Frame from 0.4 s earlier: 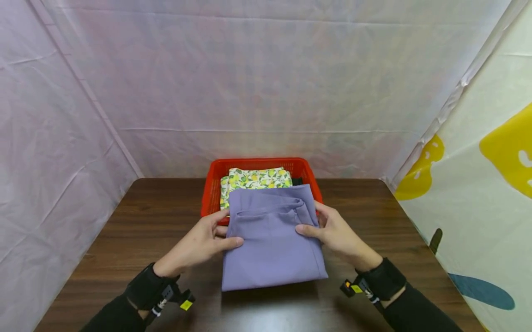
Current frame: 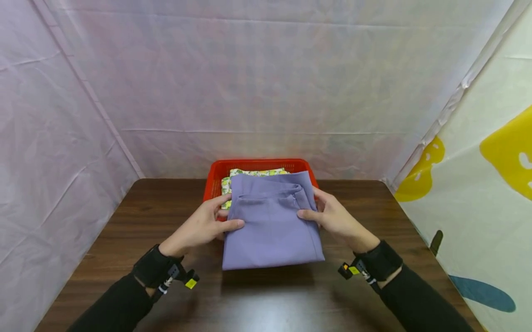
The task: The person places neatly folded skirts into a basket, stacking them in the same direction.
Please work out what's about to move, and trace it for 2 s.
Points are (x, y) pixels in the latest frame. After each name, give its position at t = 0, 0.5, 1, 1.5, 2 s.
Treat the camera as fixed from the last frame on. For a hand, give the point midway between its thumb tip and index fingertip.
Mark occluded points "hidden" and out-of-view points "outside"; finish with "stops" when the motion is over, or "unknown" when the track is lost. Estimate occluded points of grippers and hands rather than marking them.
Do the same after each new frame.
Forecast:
folded purple skirt: (272, 219) (269, 199) (267, 186) (264, 184) (264, 190)
left hand: (239, 207) (239, 187) (240, 174) (241, 172) (239, 179)
right hand: (294, 198) (293, 179) (288, 167) (283, 166) (285, 173)

